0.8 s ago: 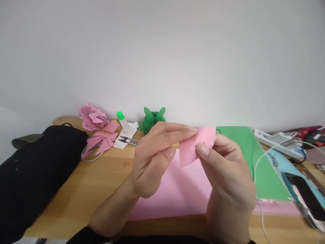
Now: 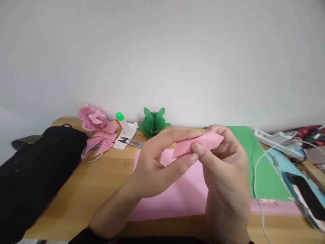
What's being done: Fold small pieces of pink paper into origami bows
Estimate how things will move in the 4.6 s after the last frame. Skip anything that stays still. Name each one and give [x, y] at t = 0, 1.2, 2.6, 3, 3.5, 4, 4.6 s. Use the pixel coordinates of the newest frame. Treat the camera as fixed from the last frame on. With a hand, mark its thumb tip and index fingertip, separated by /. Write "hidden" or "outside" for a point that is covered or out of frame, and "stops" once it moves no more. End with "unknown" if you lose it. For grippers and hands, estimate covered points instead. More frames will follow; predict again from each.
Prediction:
small creased pink paper square: [198, 144] [195, 148] [194, 150] [191, 152] [190, 153] [182, 144] [187, 151]
left hand: [198, 154]/[211, 138] [189, 148]/[196, 137] [185, 145]/[191, 154] [184, 140]/[191, 151] [182, 139]/[189, 150] [171, 131]/[177, 140] [188, 149]/[197, 145]
right hand: [190, 144]/[206, 137] [193, 144]/[195, 142] [191, 147]/[193, 145] [189, 148]/[190, 149] [190, 146]/[188, 146] [197, 140]/[194, 141] [195, 145]/[194, 150]

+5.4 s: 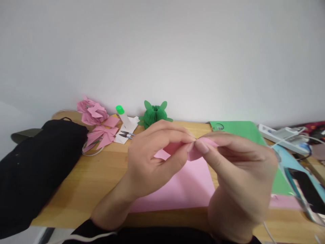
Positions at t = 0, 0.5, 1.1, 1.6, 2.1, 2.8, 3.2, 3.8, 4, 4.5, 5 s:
small creased pink paper square: [192, 150] [194, 147] [194, 135] [196, 133] [196, 144] [193, 150] [195, 155] [195, 159] [194, 160] [193, 160] [192, 159]
left hand: [189, 142]/[201, 146] [183, 138]/[192, 141] [179, 125]/[177, 120] [180, 132]/[178, 118] [191, 136]/[196, 135] [193, 144]/[196, 144] [202, 147]/[201, 146] [209, 151]/[202, 154] [206, 150]/[201, 154] [206, 150]/[202, 155] [205, 149]/[201, 152]
right hand: [192, 148]/[199, 148] [203, 140]/[206, 142] [207, 131]/[204, 138] [207, 132]/[208, 135] [205, 135]/[208, 143] [200, 140]/[202, 151] [201, 139]/[203, 152] [201, 147]/[203, 158] [201, 149]/[204, 160] [201, 148]/[204, 160] [198, 146]/[198, 152]

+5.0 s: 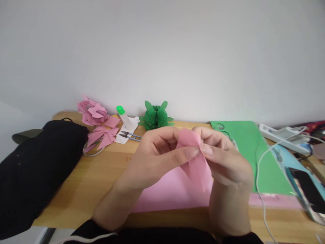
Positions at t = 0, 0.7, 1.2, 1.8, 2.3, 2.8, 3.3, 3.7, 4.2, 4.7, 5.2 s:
small creased pink paper square: [194, 159] [182, 136] [186, 140] [187, 150] [188, 152] [187, 151] [187, 151] [186, 151] [185, 147] [185, 146] [185, 143]
left hand: [207, 149]/[203, 152] [187, 133]/[189, 139] [190, 136]/[192, 146] [185, 136]/[185, 143] [186, 136]/[185, 143] [183, 130]/[183, 140] [179, 129]/[183, 141] [182, 130]/[184, 142] [180, 127]/[186, 139] [181, 129]/[188, 141] [178, 126]/[189, 138]
right hand: [200, 146]/[200, 152] [190, 140]/[190, 135] [191, 139]/[192, 138] [190, 144]/[189, 147] [191, 143]/[191, 147] [191, 142]/[191, 146] [194, 142]/[193, 144] [191, 142]/[191, 143] [192, 141]/[192, 141] [193, 141]/[193, 142] [193, 140]/[194, 143]

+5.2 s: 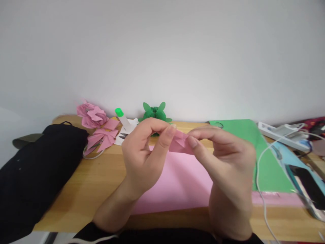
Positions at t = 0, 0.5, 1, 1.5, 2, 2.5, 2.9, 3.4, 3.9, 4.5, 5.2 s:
small creased pink paper square: [180, 142] [180, 142] [180, 142] [180, 143] [187, 140] [187, 140] [186, 139] [188, 142] [192, 139] stops
left hand: [172, 125]/[182, 136] [173, 125]/[181, 137] [172, 124]/[180, 135] [173, 126]/[183, 136] [176, 126]/[176, 136] [180, 127]/[177, 136] [177, 126]/[174, 135] [176, 128]/[178, 133] [181, 133]/[185, 140] [182, 135]/[186, 137] [181, 136]/[184, 137]
right hand: [188, 139]/[189, 142] [191, 139]/[189, 140] [191, 137]/[190, 140] [190, 138]/[191, 143] [206, 126]/[196, 133] [197, 132]/[202, 120] [197, 136]/[204, 121] [195, 138]/[197, 129] [199, 135]/[200, 127] [202, 134]/[204, 128] [204, 136]/[208, 135]

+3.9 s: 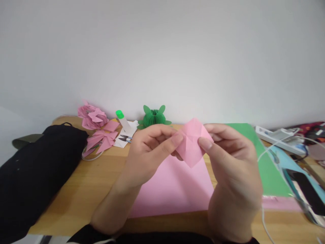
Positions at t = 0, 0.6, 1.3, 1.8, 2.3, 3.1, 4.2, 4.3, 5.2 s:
small creased pink paper square: [192, 142] [193, 141] [193, 141] [193, 140] [194, 137] [193, 137] [191, 134] [191, 134] [195, 142]
left hand: [182, 136]/[185, 142] [183, 138]/[186, 139] [181, 139]/[184, 140] [182, 139]/[181, 139] [180, 136]/[180, 135] [181, 138]/[185, 135] [182, 141]/[184, 131] [181, 140]/[183, 130] [189, 143]/[183, 137]
right hand: [198, 138]/[200, 131] [202, 137]/[203, 132] [204, 139]/[207, 138] [203, 136]/[206, 138] [206, 135]/[214, 131] [202, 139]/[210, 131] [198, 141]/[207, 130] [198, 142]/[207, 131] [203, 148]/[218, 143]

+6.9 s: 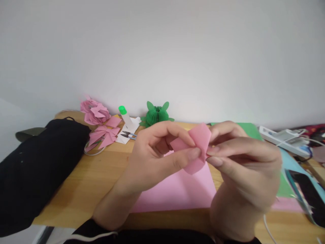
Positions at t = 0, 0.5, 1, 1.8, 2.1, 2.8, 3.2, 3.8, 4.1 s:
small creased pink paper square: [196, 147] [203, 144] [204, 144] [208, 146] [209, 147] stops
left hand: [204, 152]/[197, 150] [193, 145]/[196, 137] [197, 153]/[198, 142] [200, 149]/[203, 145] [203, 153]/[203, 142] [201, 153]/[200, 144] [203, 152]/[202, 142] stops
right hand: [204, 157]/[214, 154] [215, 149]/[228, 147] [219, 149]/[230, 146] [216, 153]/[229, 150] [223, 153]/[232, 150] [224, 150]/[232, 149] [224, 152]/[233, 150] [224, 153]/[233, 152] [225, 154]/[236, 152]

